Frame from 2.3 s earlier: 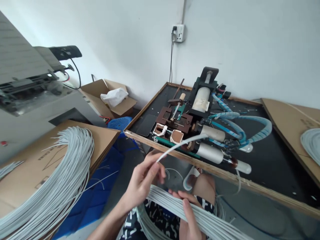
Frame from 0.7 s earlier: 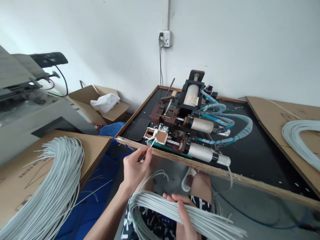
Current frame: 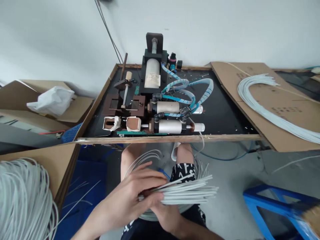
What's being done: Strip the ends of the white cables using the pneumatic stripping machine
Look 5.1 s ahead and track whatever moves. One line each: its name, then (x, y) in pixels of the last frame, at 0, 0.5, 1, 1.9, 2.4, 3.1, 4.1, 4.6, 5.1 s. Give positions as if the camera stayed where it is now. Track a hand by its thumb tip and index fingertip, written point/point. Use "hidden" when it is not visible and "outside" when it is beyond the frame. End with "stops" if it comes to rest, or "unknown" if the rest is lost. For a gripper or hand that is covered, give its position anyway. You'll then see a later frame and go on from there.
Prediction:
bundle of white cables: (173, 194) (162, 194) (159, 195) (163, 193) (168, 193) (165, 189) (160, 190) (160, 190) (165, 190)
single white cable: hidden (124, 142) (121, 136) (132, 163) (150, 157) hidden hidden hidden hidden
single white cable: hidden hidden hidden hidden hidden (131, 144) (120, 139) (119, 141) (132, 157)
left hand: (160, 191)/(173, 182) (119, 152)/(123, 154) (120, 143)/(123, 147) (122, 169)/(127, 166) (159, 195)/(166, 190) (122, 158)/(125, 159) (119, 151)/(118, 151) (118, 150)/(118, 151) (120, 168)/(123, 165)
right hand: (143, 191)/(138, 190) (147, 186)/(143, 189) (147, 187)/(144, 190) (146, 185)/(142, 189) (140, 187)/(145, 181) (153, 181)/(147, 182) stops

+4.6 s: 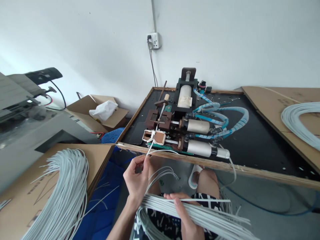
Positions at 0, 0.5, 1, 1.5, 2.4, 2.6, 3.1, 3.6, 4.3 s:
bundle of white cables: (185, 211) (189, 213) (190, 216) (190, 221) (181, 214) (179, 215) (184, 216) (192, 216) (182, 215)
single white cable: (150, 149) (161, 167) hidden hidden hidden hidden hidden hidden hidden
single white cable: hidden hidden hidden hidden (152, 145) (151, 145) (175, 169) hidden hidden
left hand: (148, 158)/(147, 159) (150, 174)/(153, 173) (179, 195)/(186, 205) (185, 223)/(185, 222) (153, 151)/(151, 157) (152, 150)/(151, 156) (163, 171)/(168, 167) (191, 214)/(200, 216) (154, 149)/(154, 153)
right hand: (177, 197)/(172, 198) (176, 198)/(171, 198) (167, 206)/(167, 203) (155, 204)/(158, 204) (166, 203)/(162, 202) stops

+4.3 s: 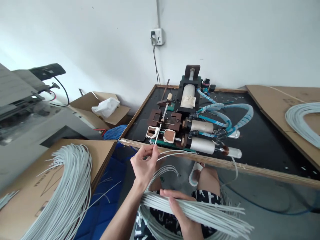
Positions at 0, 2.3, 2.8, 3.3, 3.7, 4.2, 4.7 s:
bundle of white cables: (184, 208) (198, 207) (192, 205) (186, 206) (182, 205) (184, 205) (186, 207)
single white cable: hidden hidden hidden (167, 155) (155, 143) stops
left hand: (157, 145)/(157, 148) (188, 204)/(196, 200) (189, 194)/(193, 197) (160, 164)/(161, 166) (153, 150)/(153, 152) stops

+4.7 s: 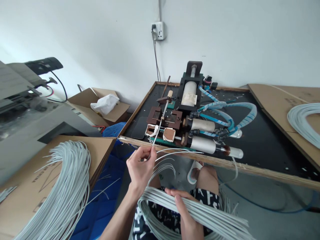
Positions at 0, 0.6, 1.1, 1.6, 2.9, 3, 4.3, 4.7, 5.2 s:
bundle of white cables: (185, 207) (185, 206) (196, 207) (195, 208) (189, 203) (189, 203) (191, 205) (198, 212) (201, 214)
single white cable: hidden hidden hidden hidden (155, 144) (154, 144) (184, 167) hidden hidden
left hand: (154, 147)/(154, 152) (148, 150)/(148, 148) (191, 208)/(199, 194) (193, 194)/(201, 202) (152, 151)/(153, 155) (152, 151)/(152, 155) (172, 172)/(178, 165) (196, 210)/(204, 209) (200, 205)/(206, 206)

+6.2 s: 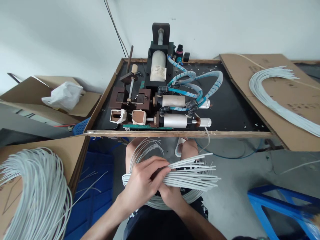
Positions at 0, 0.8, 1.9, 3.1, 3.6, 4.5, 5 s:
bundle of white cables: (173, 179) (165, 180) (166, 178) (174, 180) (171, 181) (164, 181) (164, 181)
single white cable: (178, 163) (127, 129) (128, 119) hidden hidden hidden hidden
single white cable: hidden hidden hidden hidden (171, 156) (129, 123) (126, 125)
left hand: (167, 168)/(172, 166) (126, 136)/(129, 137) (128, 126)/(131, 130) (169, 177)/(175, 162) (160, 163)/(167, 162) (129, 130)/(130, 131) (125, 131)/(127, 130)
right hand: (156, 177)/(152, 172) (150, 174)/(144, 175) (151, 172)/(144, 173) (146, 180)/(140, 179) (148, 178)/(144, 174) (149, 175)/(142, 175) (148, 174)/(142, 175)

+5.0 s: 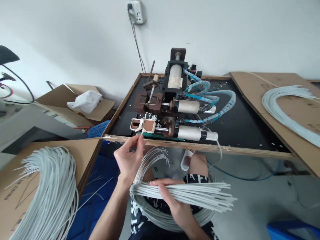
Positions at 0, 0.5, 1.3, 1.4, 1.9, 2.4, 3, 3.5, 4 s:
bundle of white cables: (176, 193) (184, 195) (175, 193) (174, 192) (174, 191) (174, 188) (178, 190) (179, 191) (180, 196)
single white cable: (142, 132) (169, 149) (159, 151) (160, 150) (161, 150) (167, 147) hidden hidden hidden
left hand: (141, 138)/(142, 137) (178, 186)/(183, 173) (141, 146)/(141, 148) (142, 144)/(143, 147) (143, 141)/(144, 144) (138, 143)/(138, 143) (165, 160)/(168, 151) (170, 172)/(176, 166) (173, 171)/(175, 176)

